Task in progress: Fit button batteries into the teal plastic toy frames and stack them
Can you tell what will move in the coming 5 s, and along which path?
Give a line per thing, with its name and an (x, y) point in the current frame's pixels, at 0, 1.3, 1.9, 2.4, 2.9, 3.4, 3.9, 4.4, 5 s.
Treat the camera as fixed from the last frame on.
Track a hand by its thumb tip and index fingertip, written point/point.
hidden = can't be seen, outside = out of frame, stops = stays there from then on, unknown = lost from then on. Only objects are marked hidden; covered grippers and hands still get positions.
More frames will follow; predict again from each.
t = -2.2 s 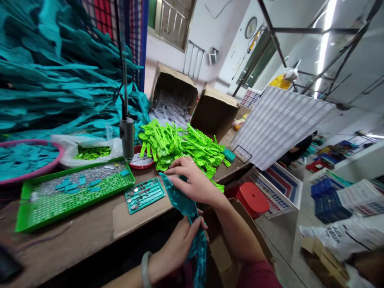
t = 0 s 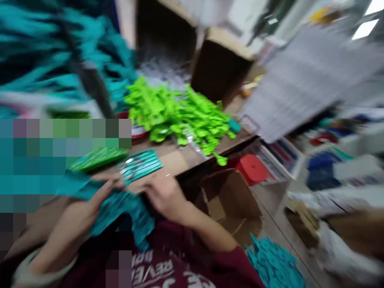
teal plastic toy frame: (117, 202) (96, 192) (101, 182) (104, 179) (113, 180) (106, 179) (106, 172) (115, 177) (110, 176)
left hand: (120, 176)/(123, 175) (106, 199)/(107, 192) (111, 196)/(109, 186) (112, 195)/(110, 187) (122, 196)/(115, 185) (121, 188)/(117, 186) (123, 185)/(122, 184) (133, 187)/(129, 185) (119, 186)/(122, 192)
right hand: (143, 190)/(143, 194) (123, 201)/(119, 204) (119, 196)/(117, 202) (108, 186)/(110, 189) (123, 165)/(124, 171) (109, 175)/(109, 177) (107, 173)/(108, 176) (117, 163)/(118, 167) (117, 166)/(115, 168)

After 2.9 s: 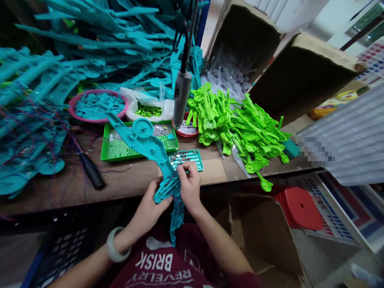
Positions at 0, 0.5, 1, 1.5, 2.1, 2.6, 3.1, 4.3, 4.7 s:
teal plastic toy frame: (169, 176) (163, 172) (165, 167) (171, 174) (168, 171) (150, 177) (151, 184) (124, 159) (132, 156)
silver button battery: hidden hidden hidden hidden hidden hidden hidden (177, 160) (156, 184)
left hand: (171, 193)/(167, 179) (171, 184)/(167, 180) (174, 183)/(171, 181) (180, 187)/(177, 184) (171, 182)/(170, 188) (156, 185)/(157, 187) (173, 208)/(177, 202) (144, 173)/(154, 180) (147, 169)/(155, 170)
right hand: (180, 166)/(179, 172) (169, 171)/(167, 172) (168, 169)/(167, 171) (176, 162)/(176, 166) (177, 166)/(175, 167) (275, 155)/(269, 158) (202, 162)/(201, 162) (179, 162)/(179, 165) (158, 181)/(157, 183)

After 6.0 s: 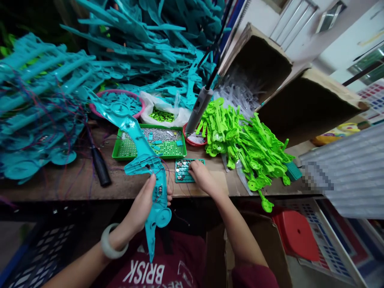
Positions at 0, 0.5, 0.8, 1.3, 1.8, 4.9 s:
teal plastic toy frame: (146, 160) (149, 159) (155, 162) (160, 170) (149, 164) hidden
left hand: (157, 171)/(168, 183) (159, 174)/(165, 175) (162, 178)/(170, 176) (159, 189)/(172, 195) (150, 184)/(162, 187) outside
right hand: (192, 170)/(190, 171) (166, 190)/(160, 189) (169, 195)/(164, 195) (165, 185)/(173, 176) (149, 181)/(152, 183) outside

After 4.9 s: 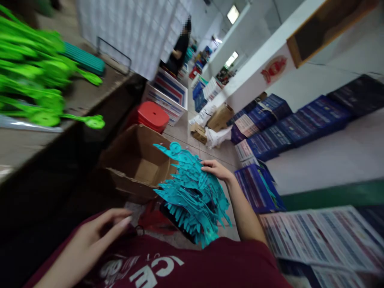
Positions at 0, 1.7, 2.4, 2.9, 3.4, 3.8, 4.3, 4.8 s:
teal plastic toy frame: (189, 162) hidden outside outside hidden outside outside hidden

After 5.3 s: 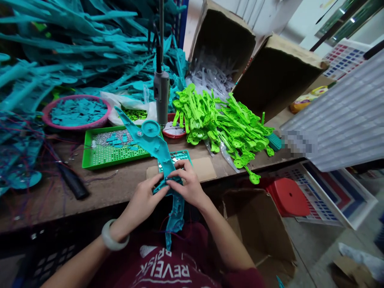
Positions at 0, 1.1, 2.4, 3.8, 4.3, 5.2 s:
teal plastic toy frame: (166, 168) (164, 169) (117, 183) (115, 177) (117, 166) (114, 165)
silver button battery: hidden hidden hidden (171, 161) (160, 169) (138, 193)
left hand: (170, 184)/(172, 174) (165, 181)/(160, 168) (129, 190)/(123, 184) (120, 193)/(141, 184) (138, 180)/(142, 176) (137, 179)/(139, 178)
right hand: (167, 180)/(167, 178) (177, 158)/(177, 161) (170, 166)/(168, 167) (172, 166)/(172, 168) (160, 173)/(159, 175) (163, 172)/(159, 170)

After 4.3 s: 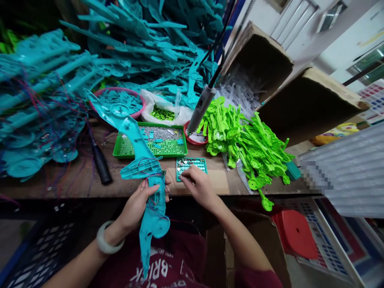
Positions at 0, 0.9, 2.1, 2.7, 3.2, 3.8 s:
teal plastic toy frame: (145, 164) (143, 163) (151, 167) (142, 169) (133, 171) (139, 167)
silver button battery: (181, 176) (158, 195) hidden (154, 205) (151, 205) (147, 204)
left hand: (162, 182)/(163, 178) (161, 181)/(161, 180) (163, 181)/(165, 179) (156, 189)/(156, 189) unknown
right hand: (180, 179)/(180, 181) (182, 178)/(179, 176) (168, 200)/(163, 202) (165, 177)/(164, 176) (156, 186)/(157, 182) (162, 192)/(160, 186)

